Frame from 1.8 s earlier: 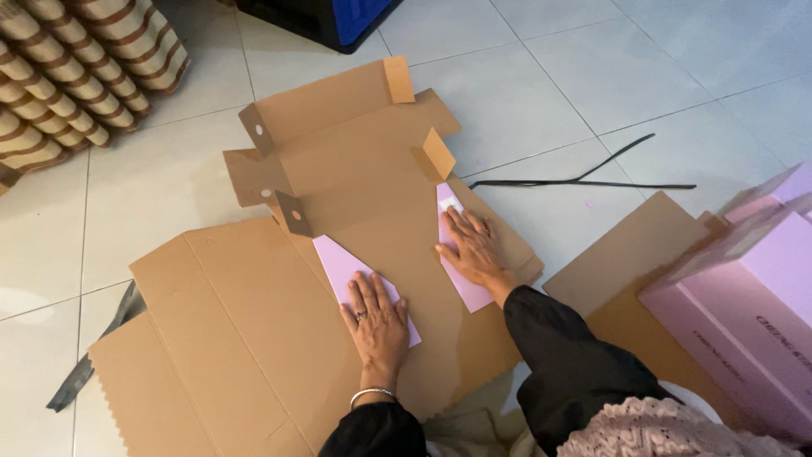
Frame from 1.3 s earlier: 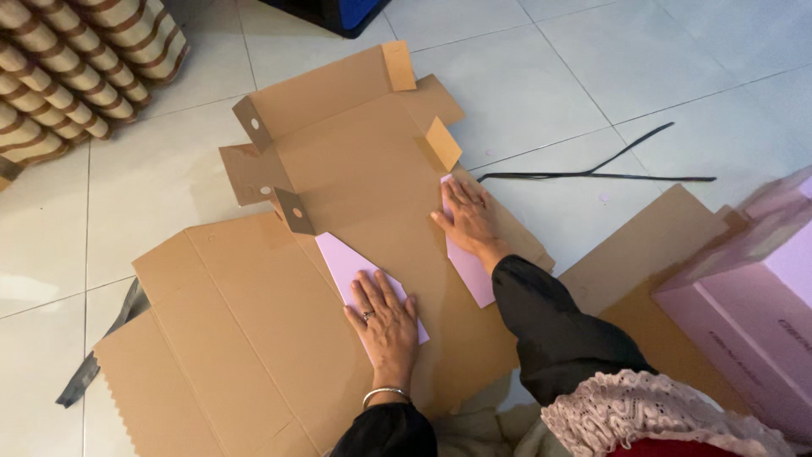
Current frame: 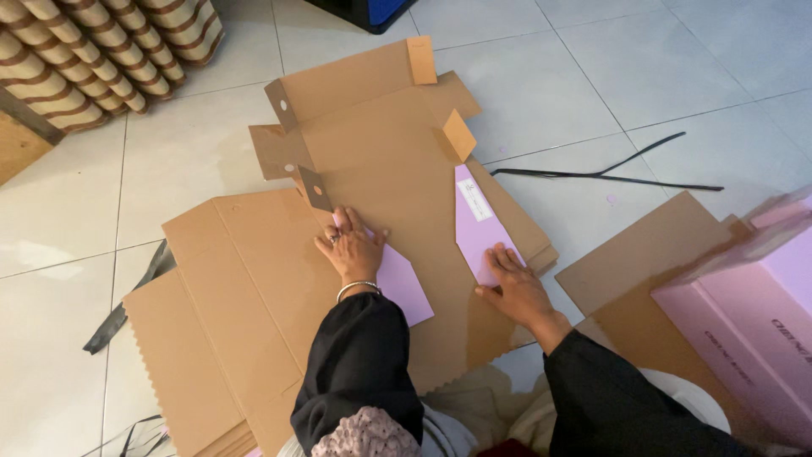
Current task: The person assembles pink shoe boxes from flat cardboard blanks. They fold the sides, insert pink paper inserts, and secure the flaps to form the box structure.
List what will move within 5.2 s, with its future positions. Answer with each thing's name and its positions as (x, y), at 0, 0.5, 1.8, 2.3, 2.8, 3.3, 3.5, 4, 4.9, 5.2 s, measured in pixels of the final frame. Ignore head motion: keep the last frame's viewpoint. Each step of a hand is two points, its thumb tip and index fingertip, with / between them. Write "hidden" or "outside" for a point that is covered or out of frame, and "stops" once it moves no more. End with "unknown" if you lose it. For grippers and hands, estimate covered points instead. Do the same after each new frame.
pink and brown cardboard shoe box blank: (393, 197) (394, 203) (396, 189) (396, 187) (393, 181) stops
left hand: (391, 225)/(342, 195) (432, 276)/(382, 247) (427, 362)/(424, 299) (416, 341)/(412, 306) (404, 280)/(402, 271) (396, 258)/(377, 239) (399, 252)/(374, 232) (428, 265)/(412, 230) (402, 247)/(377, 217) (397, 248)/(373, 218)
right hand: (472, 287)/(484, 243) (471, 289)/(483, 243) (516, 251)/(525, 232) (515, 314)/(490, 267) (484, 258)/(489, 255) (468, 249)/(493, 224) (469, 252)/(490, 223) (392, 246)/(408, 210) (457, 233)/(473, 205) (458, 232)/(472, 203)

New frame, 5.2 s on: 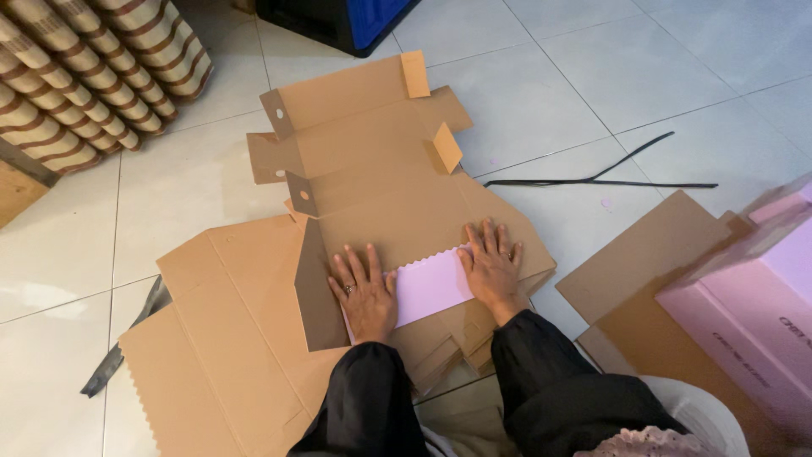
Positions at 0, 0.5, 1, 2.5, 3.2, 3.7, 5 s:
left hand: (394, 267)/(368, 239) (416, 279)/(371, 245) (409, 272)/(375, 242) (409, 273)/(372, 243) (432, 263)/(392, 231) (419, 254)/(378, 221) (428, 260)/(394, 228)
right hand: (455, 246)/(467, 217) (455, 247)/(468, 216) (398, 263)/(409, 223) (417, 252)/(431, 210) (422, 262)/(428, 230) (426, 257)/(431, 230) (430, 252)/(440, 219)

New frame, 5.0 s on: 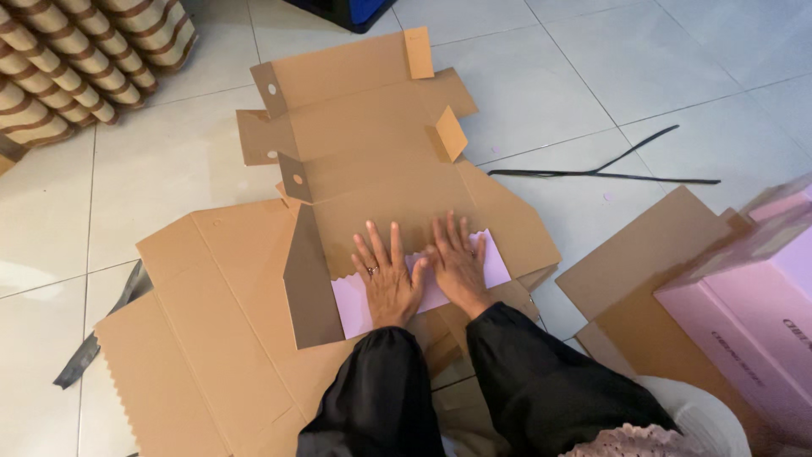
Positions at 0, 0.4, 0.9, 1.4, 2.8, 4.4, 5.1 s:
pink and brown cardboard shoe box blank: (383, 183) (382, 183) (382, 184) (384, 181) (392, 198) (392, 198) (388, 188)
left hand: (427, 256)/(393, 221) (425, 256)/(389, 222) (416, 249)/(375, 218) (427, 253)/(386, 220) outside (0, 272)/outside (330, 293)/(330, 294)
right hand: (429, 246)/(440, 212) (438, 243)/(449, 210) (427, 258)/(436, 225) (431, 239)/(445, 201) (592, 135)/(633, 84) outside (519, 239)/(545, 218)

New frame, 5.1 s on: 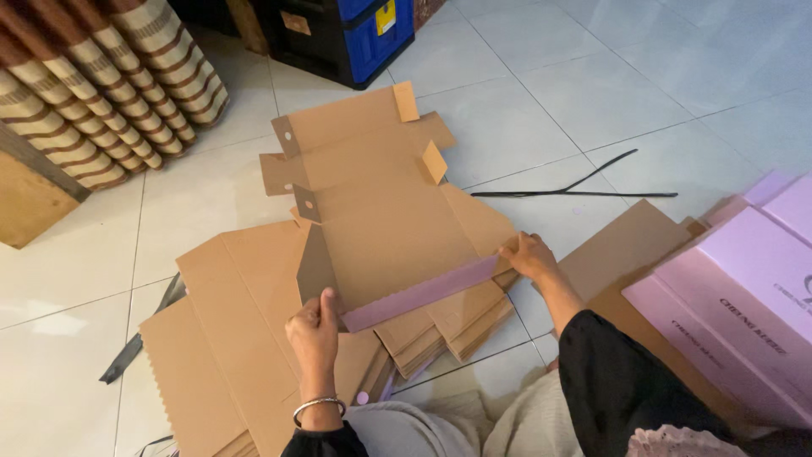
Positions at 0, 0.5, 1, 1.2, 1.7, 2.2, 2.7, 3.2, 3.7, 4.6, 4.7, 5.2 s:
pink and brown cardboard shoe box blank: (381, 207) (378, 210) (376, 209) (376, 210) (375, 210) (375, 216) (386, 252) (388, 256) (387, 250) (410, 202) (415, 214) (369, 214)
left hand: (333, 288)/(334, 293) (370, 329)/(299, 274) (391, 319)/(364, 277) (396, 319)/(376, 293) (405, 320)/(380, 302) (406, 328)/(387, 315) (410, 341)/(400, 349) (366, 304)/(340, 302) (366, 302)/(335, 292) (357, 296)/(357, 287) (347, 293)/(354, 286) (317, 286)/(326, 290)
right hand: (494, 246)/(517, 229) (497, 243)/(508, 223) (462, 280)/(455, 240) (465, 287)/(456, 249) (463, 290)/(453, 269) (463, 302)/(457, 278) (475, 319)/(492, 315) (469, 288)/(491, 265) (466, 273)/(487, 255) (534, 197)/(522, 202) (526, 202)/(518, 208) (497, 221)/(495, 236)

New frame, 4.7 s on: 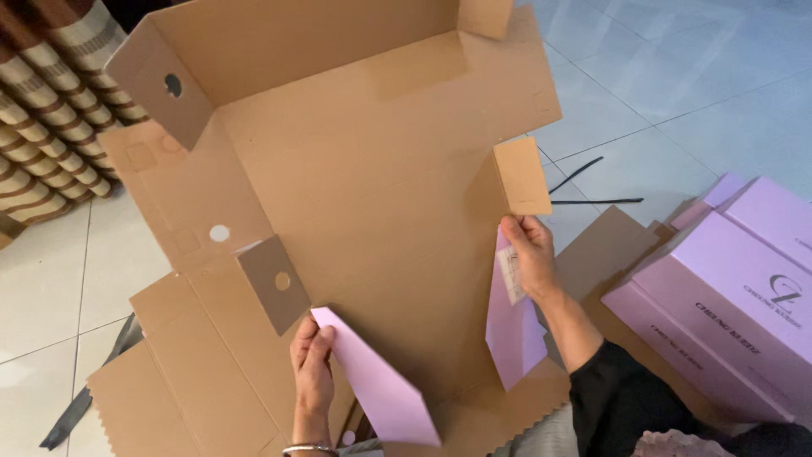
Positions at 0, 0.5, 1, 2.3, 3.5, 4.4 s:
pink and brown cardboard shoe box blank: (393, 235) (345, 238) (316, 233) (354, 272) (397, 253) (393, 262)
left hand: (327, 325)/(334, 316) (293, 321)/(303, 324) (290, 320)/(306, 326) (394, 325)/(386, 311) (337, 355)/(275, 310) (300, 364)/(302, 356)
right hand: (506, 218)/(499, 224) (479, 239)/(478, 254) (490, 233)/(478, 224) (446, 282)/(431, 272) (437, 325)/(425, 309) (411, 325)/(411, 317)

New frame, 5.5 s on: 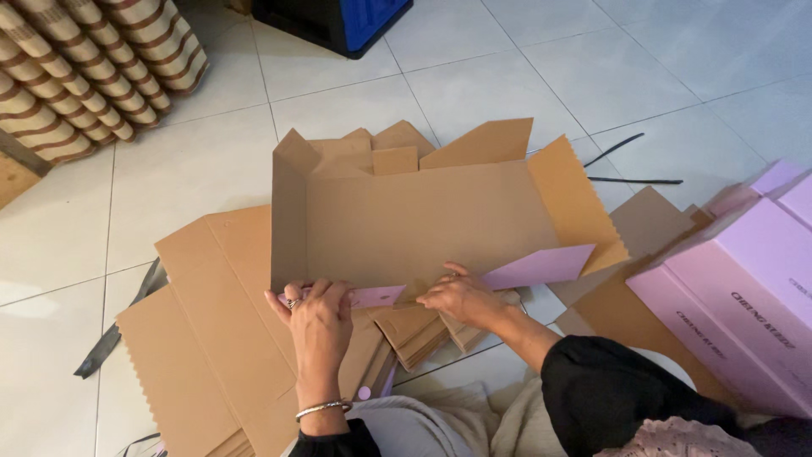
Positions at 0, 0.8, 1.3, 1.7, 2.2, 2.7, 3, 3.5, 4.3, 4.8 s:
pink and brown cardboard shoe box blank: (425, 226) (436, 211) (438, 210) (439, 214) (459, 209) (454, 215) (449, 214) (452, 217) (453, 199) (463, 186)
left hand: (347, 298)/(351, 288) (389, 292)/(392, 277) (338, 283)/(329, 281) (352, 283)/(348, 277) (391, 297)/(390, 293) (402, 283)/(402, 278) (411, 305)/(410, 290) (375, 292)/(377, 286) (362, 292)/(371, 283) (368, 308)/(382, 295)
right hand: (434, 307)/(423, 303) (423, 283)/(422, 274) (439, 286)/(434, 264) (460, 275)/(459, 270) (469, 334)/(425, 295) (441, 295)/(434, 290) (431, 295)/(439, 287) (465, 273)/(459, 260) (484, 255)/(476, 252) (455, 281)/(435, 279)

